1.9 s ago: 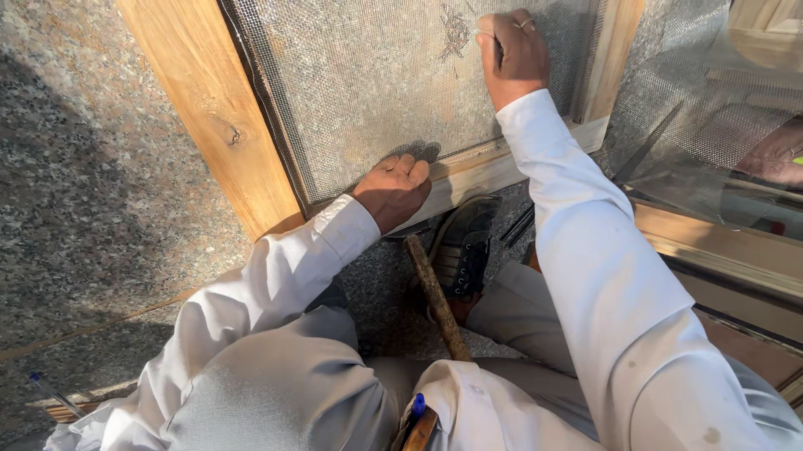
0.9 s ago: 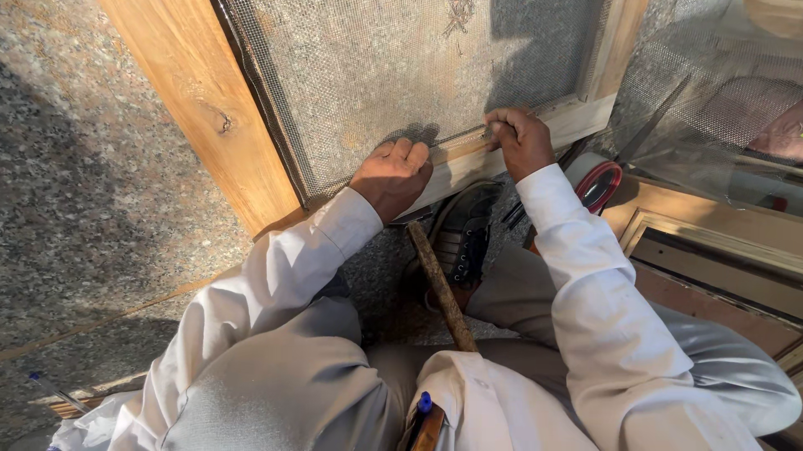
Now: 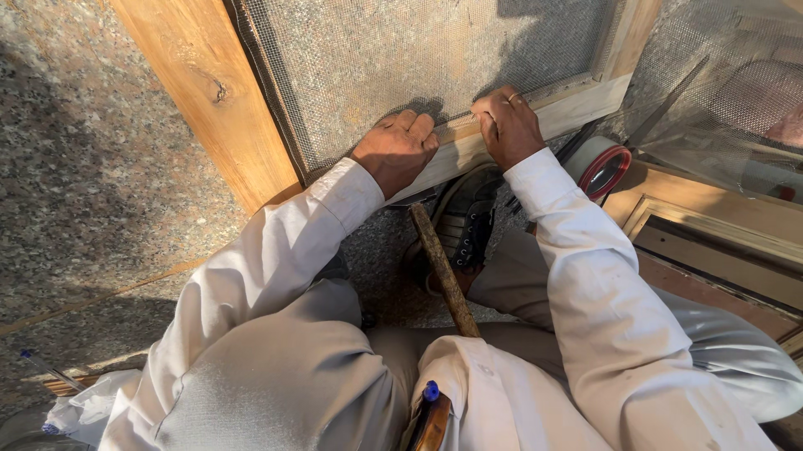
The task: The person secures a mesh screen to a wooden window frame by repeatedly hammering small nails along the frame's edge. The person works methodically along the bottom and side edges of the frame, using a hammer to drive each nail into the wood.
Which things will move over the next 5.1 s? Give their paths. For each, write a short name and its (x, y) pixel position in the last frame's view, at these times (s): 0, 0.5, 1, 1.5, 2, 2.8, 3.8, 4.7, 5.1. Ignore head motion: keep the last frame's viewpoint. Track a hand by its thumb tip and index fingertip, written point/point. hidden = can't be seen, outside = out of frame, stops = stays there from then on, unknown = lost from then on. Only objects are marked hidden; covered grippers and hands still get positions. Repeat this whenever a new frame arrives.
wooden-handled hammer: (439, 261) (439, 261) (445, 257) (572, 181) (585, 114) (652, 94) (491, 263) stops
left hand: (422, 147)/(424, 137) (425, 148)/(427, 140) (432, 148)/(433, 142) (446, 135)/(442, 130) (445, 140)/(440, 139) (442, 144)/(436, 146) (440, 145)/(437, 141) stops
right hand: (483, 117)/(478, 109) (477, 121)/(478, 120) (448, 291)/(441, 280) (604, 251)/(613, 207) (621, 216)/(633, 153) (642, 217)/(674, 154) (486, 93)/(493, 88) (492, 117)/(484, 111) (474, 118)/(471, 111)

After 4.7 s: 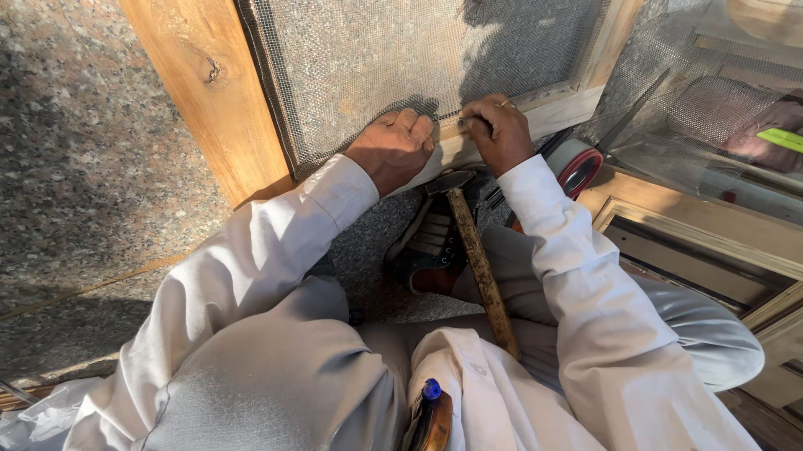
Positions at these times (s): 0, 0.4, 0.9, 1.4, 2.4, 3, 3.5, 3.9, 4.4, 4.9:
right hand: (476, 117)/(468, 111) (459, 117)/(456, 109) (462, 122)/(456, 122) (460, 122)/(457, 117) (459, 121)/(456, 111) (498, 155)/(496, 143) (453, 124)/(459, 124) (456, 126)/(460, 120) (449, 122)/(454, 116) (448, 126)/(452, 121)

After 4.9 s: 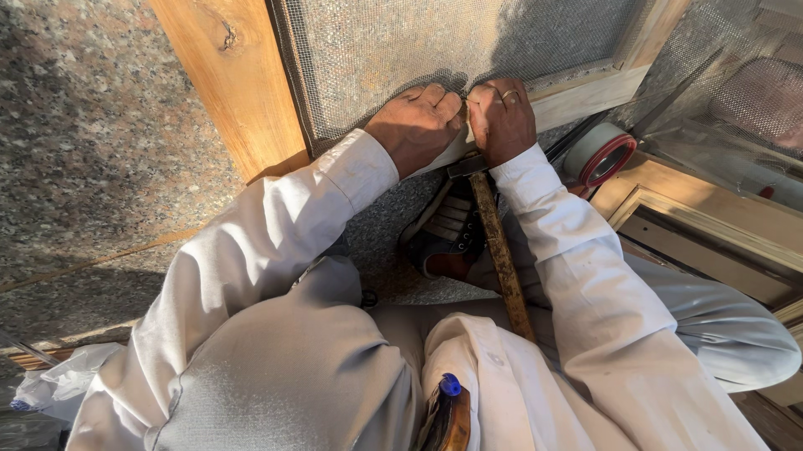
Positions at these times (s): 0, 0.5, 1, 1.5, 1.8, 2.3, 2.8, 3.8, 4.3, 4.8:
wooden-handled hammer: (499, 247) (499, 247) (573, 163) (551, 154) (525, 165) (529, 163) (490, 256) stops
small nail: hidden hidden hidden hidden hidden hidden hidden (458, 93) (445, 101) (441, 101)
left hand: (446, 123)/(450, 116) (447, 119)/(450, 113) (449, 119)/(453, 113) (448, 121)/(453, 117) (448, 123)/(452, 117) (445, 118)/(447, 115) (410, 134)/(411, 129) (416, 126)/(420, 116) stops
right hand: (473, 102)/(478, 97) (493, 176)/(507, 142) (589, 247)/(600, 184) (587, 223)/(590, 166) (564, 223)/(575, 162) (556, 232)/(553, 184) (505, 266)/(504, 242) (465, 90)/(462, 74) (454, 101)/(457, 95) (456, 108)/(449, 101)

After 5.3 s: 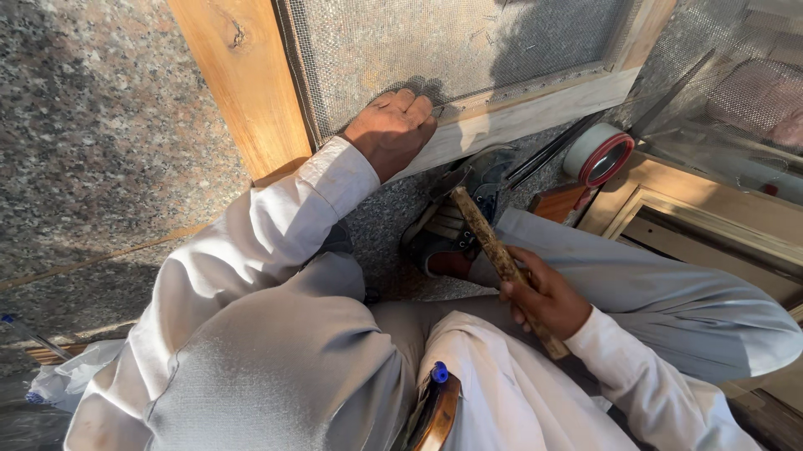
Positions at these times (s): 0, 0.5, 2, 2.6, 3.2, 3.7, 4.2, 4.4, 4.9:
wooden-handled hammer: (496, 253) (534, 150) (499, 248) (448, 247) (452, 257) (471, 260) stops
left hand: (415, 131)/(419, 124) (423, 131)/(426, 126) (399, 193)/(404, 122) (416, 131)/(427, 95) (427, 117)/(430, 103) (424, 114)/(434, 99) (427, 120)/(432, 107) (429, 120)/(438, 102) (429, 118)/(429, 111)
right hand: (508, 287)/(504, 251) (573, 236)/(578, 176) (529, 308)/(520, 269) (459, 280)/(458, 246) (466, 284)/(452, 258) outside (560, 4)/(560, 1) (551, 2)/outside (469, 92)/(474, 79)

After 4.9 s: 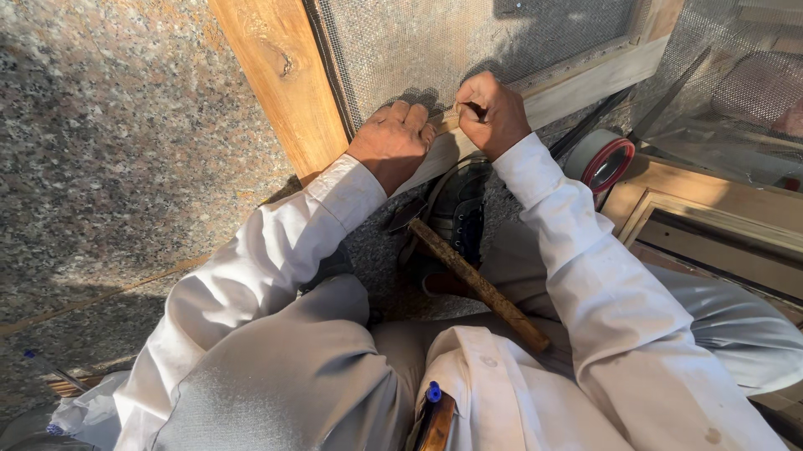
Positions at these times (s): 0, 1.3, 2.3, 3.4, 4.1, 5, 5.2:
wooden-handled hammer: (470, 278) (470, 278) (470, 278) (470, 278) (470, 278) (565, 155) (568, 136)
left hand: (423, 137)/(422, 130) (427, 140)/(427, 133) (427, 144)/(432, 129) (437, 142)/(437, 129) stops
right hand: (462, 109)/(465, 96) (458, 109)/(459, 106) (465, 209)/(463, 185) (469, 116)/(468, 108) (470, 239)/(478, 192) (606, 221)/(606, 177) (610, 217)/(609, 169)

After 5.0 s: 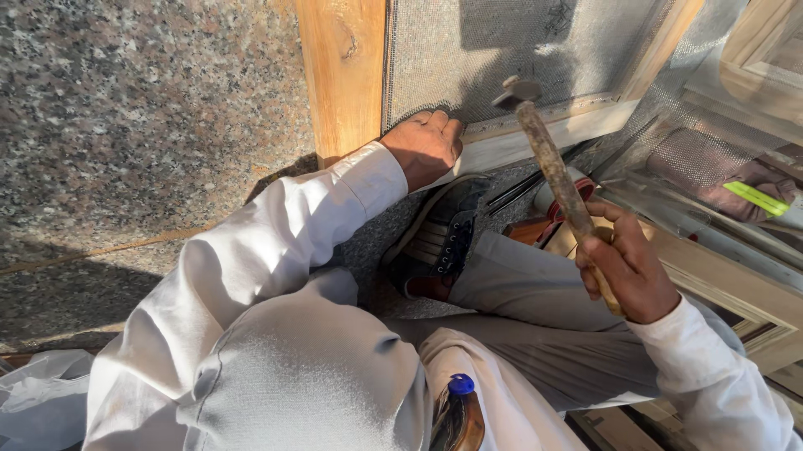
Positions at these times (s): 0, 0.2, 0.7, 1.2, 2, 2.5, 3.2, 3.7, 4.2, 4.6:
wooden-handled hammer: (561, 185) (567, 169) (573, 158) (616, 122) (572, 145) (487, 257) (403, 268) stops
wooden window frame with mesh screen: (483, 60) (483, 60) (483, 60) (483, 60) (483, 60) (483, 60) (476, 81) (476, 73) (426, 29) (419, 38)
left hand: (443, 154)/(443, 144) (442, 151)/(442, 140) (442, 149)/(440, 141) (438, 152)/(441, 142) (438, 148)/(443, 138) (425, 175)/(436, 149) (293, 160)/(371, 127) (317, 105)/(347, 96) (336, 146)/(359, 125) (321, 189)/(356, 130)
right hand: (580, 249)/(582, 211) (585, 245)/(586, 204) (604, 225)/(604, 175) (625, 220)/(640, 161) (597, 240)/(600, 190) (509, 302)/(501, 267) (423, 306)/(412, 286) (411, 285)/(409, 264) (406, 288)/(405, 257) (420, 288)/(419, 270)

